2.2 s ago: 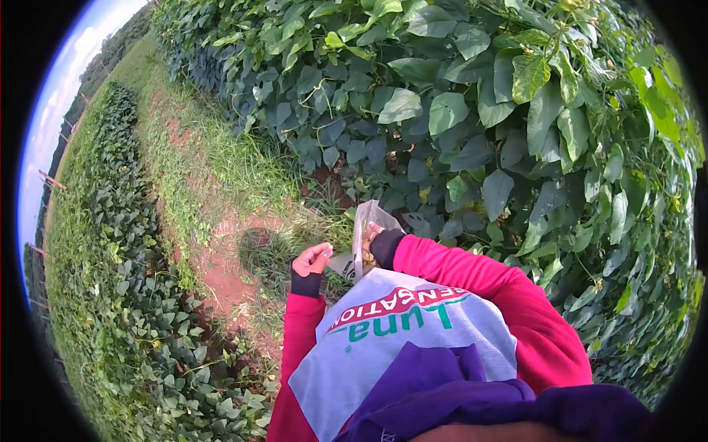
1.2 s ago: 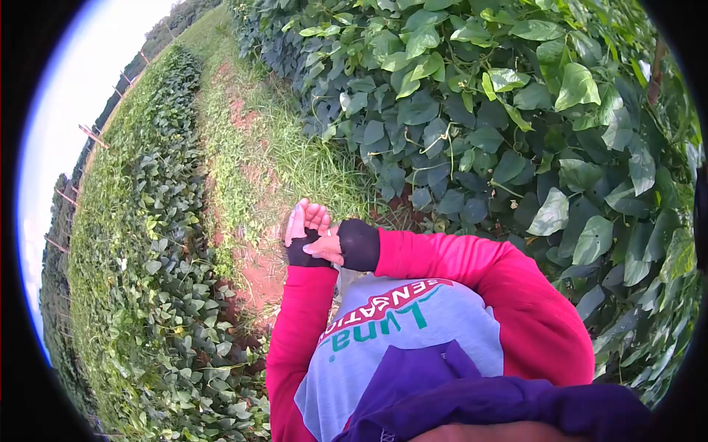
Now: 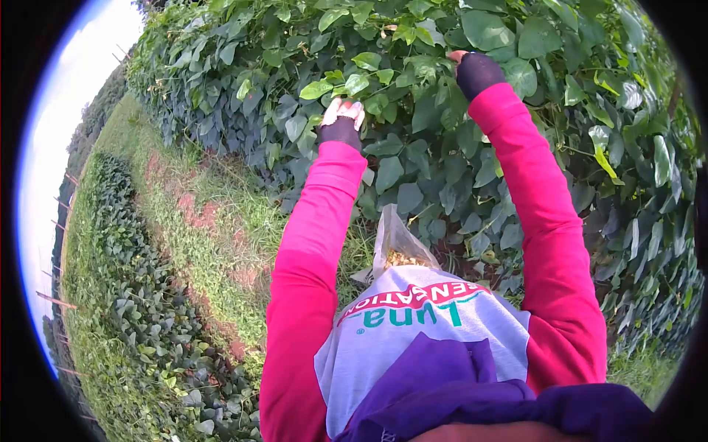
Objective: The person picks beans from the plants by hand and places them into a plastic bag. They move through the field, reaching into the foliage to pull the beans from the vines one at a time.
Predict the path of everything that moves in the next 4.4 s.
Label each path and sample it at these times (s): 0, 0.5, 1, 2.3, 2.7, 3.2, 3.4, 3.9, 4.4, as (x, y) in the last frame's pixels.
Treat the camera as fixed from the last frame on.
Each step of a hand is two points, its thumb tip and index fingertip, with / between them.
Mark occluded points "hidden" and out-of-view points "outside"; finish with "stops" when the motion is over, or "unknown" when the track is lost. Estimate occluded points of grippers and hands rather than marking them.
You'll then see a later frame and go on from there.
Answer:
clear plastic bag of picked beans: (398, 246) (392, 239) (389, 250) (389, 250) (389, 250) (389, 250) (389, 250) (389, 250) (383, 245)
left hand: (352, 108)/(342, 97) (349, 91)/(347, 86) (351, 141)/(354, 135) (350, 167)/(351, 165) (344, 54)/(348, 46) (368, 65)/(363, 65) (368, 56)/(363, 58) (366, 43)/(363, 38) (373, 231)/(376, 228)
right hand: (460, 64)/(454, 54) (387, 230)/(387, 226) (383, 45)/(391, 36) (414, 228)/(410, 223) (440, 244)/(437, 240) (459, 249)/(457, 245) (464, 246)/(462, 242) (465, 243)/(463, 239) (413, 221)/(410, 218)

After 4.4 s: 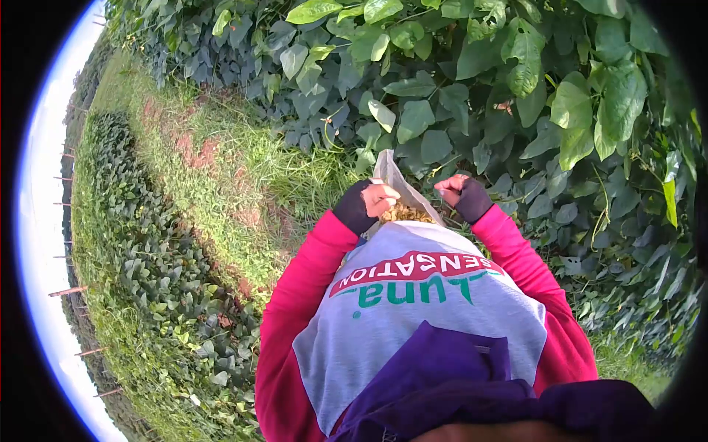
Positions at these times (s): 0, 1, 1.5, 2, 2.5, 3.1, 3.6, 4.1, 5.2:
clear plastic bag of picked beans: (400, 199) (280, 233) (252, 219) (242, 181) (242, 181) (228, 109) (183, 102) (183, 102) (164, 86)
left hand: (393, 205)/(397, 199) (238, 264)/(238, 259) (232, 246)/(232, 242) (209, 192)/(210, 188) (193, 154)/(195, 152) (185, 126)/(188, 123) (155, 116)/(157, 113) (140, 118)/(142, 115) outside
right hand: (443, 192)/(439, 187) (329, 120)/(328, 115) (259, 213)/(258, 209) (231, 58)/(234, 55) (238, 24)/(231, 25) (222, 116)/(227, 113) (143, 11)/(146, 5) outside (165, 78)/(165, 75)

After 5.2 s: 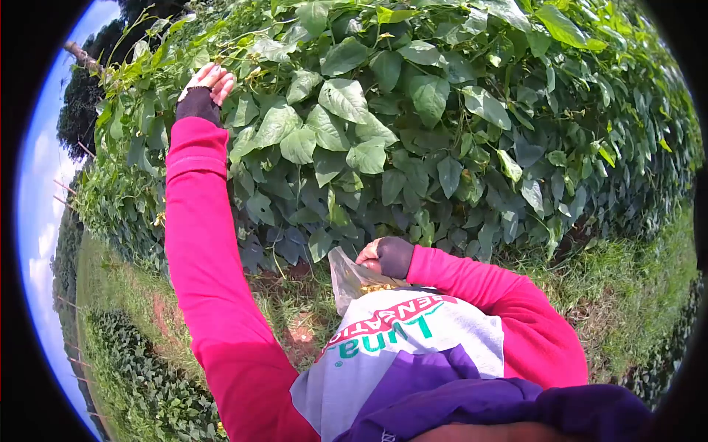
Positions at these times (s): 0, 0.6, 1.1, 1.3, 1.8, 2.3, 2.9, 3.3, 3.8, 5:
clear plastic bag of picked beans: (354, 278) (342, 289) (321, 327) (305, 337) (261, 321) (261, 321) (245, 290) (244, 287) (224, 291) (219, 294)
small yellowish bean pod: (190, 199) (190, 199) (190, 199) (190, 199) (190, 200) (206, 233) hidden hidden hidden hidden
left hand: (216, 70)/(212, 67) (263, 212)/(262, 204) (323, 331)/(321, 329) (298, 334)/(300, 334) (214, 286)/(211, 278) (196, 232)/(190, 222) (198, 231)/(196, 229) (244, 289)/(246, 287) (161, 254)/(156, 250) (170, 240)/(159, 233)
right hand: (368, 264)/(359, 261) (362, 266)/(355, 263) (284, 262)/(278, 258) (239, 235)/(234, 231) (195, 201)/(192, 200) (212, 238)/(208, 237) (252, 288)/(251, 285) (188, 218)/(184, 213) (163, 211)/(162, 208) (231, 297)/(231, 298)

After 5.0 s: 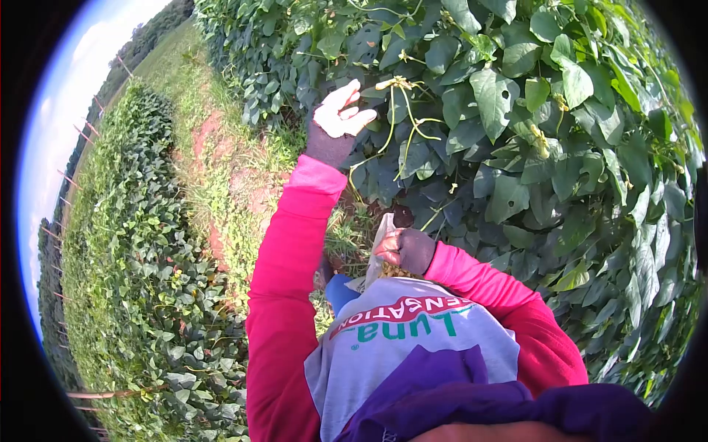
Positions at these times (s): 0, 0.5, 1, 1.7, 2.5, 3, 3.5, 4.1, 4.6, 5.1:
clear plastic bag of picked beans: (384, 250) (350, 196) (273, 154) (273, 154) (239, 153) (238, 127) (252, 90) (284, 102) (298, 117) (295, 117)
left hand: (367, 112)/(355, 86) (329, 73)/(325, 67) (331, 62)/(335, 60) (252, 151)/(259, 149) (233, 135)/(238, 130) (234, 103)/(238, 99) (252, 76)/(257, 71) (268, 58)/(273, 55) (324, 14)/(328, 8) (319, 12)/(322, 10)
right hand: (384, 256)/(380, 254) (345, 217)/(343, 214) (308, 113)/(312, 106) (364, 44)/(370, 40) (247, 155)/(250, 151) (247, 132)/(248, 129) (334, 13)/(336, 14) (280, 108)/(281, 107) (283, 128)/(290, 130) (280, 126)/(281, 126)

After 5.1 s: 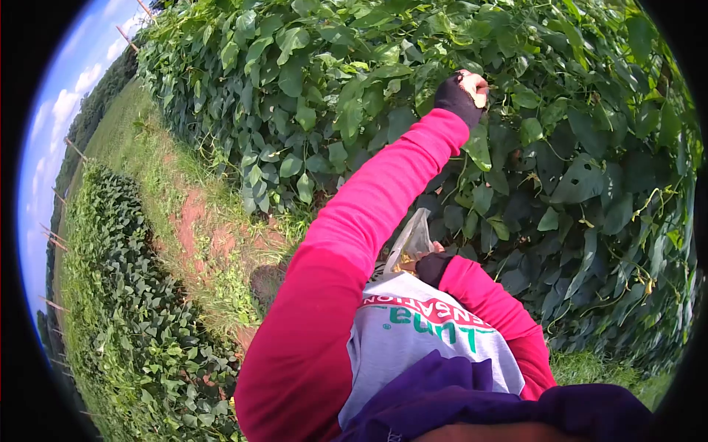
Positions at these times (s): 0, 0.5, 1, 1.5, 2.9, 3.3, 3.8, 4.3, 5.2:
clear plastic bag of picked beans: (409, 243) (397, 246) (391, 246) (347, 242) (255, 182) stops
left hand: (485, 91)/(483, 85) (399, 76)/(397, 69) (357, 56)/(355, 54) (333, 190)/(336, 189) (221, 140)/(226, 134) (237, 112)/(242, 113) (235, 102)/(243, 104) (241, 105)/(247, 106) (242, 109)/(244, 108)
right hand: (410, 272)/(401, 265) (410, 257)/(398, 248) (400, 264)/(390, 252) (350, 243)/(338, 233) (248, 120)/(250, 114) (244, 104)/(251, 106) (251, 102)/(251, 104) (249, 108)/(251, 109) (258, 124)/(261, 121)

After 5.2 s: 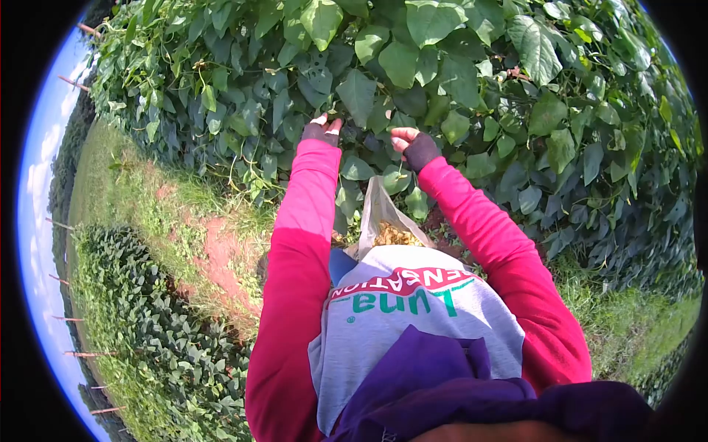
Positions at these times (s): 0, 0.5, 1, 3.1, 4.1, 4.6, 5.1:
clear plastic bag of picked beans: (387, 223) (387, 223) (387, 223) (242, 195) (211, 212) (190, 216) (190, 216)
left hand: (321, 116)/(322, 114) (313, 116)/(313, 116) (272, 120)/(270, 114) (188, 94)/(192, 90) (201, 223)/(197, 220) (180, 227)/(180, 227) (126, 147)/(125, 143)
right hand: (391, 144)/(389, 137) (394, 109)/(398, 108) (380, 162)/(378, 159) (242, 198)/(235, 195) (302, 214)/(306, 215) (232, 192)/(232, 192) (184, 160)/(186, 160)

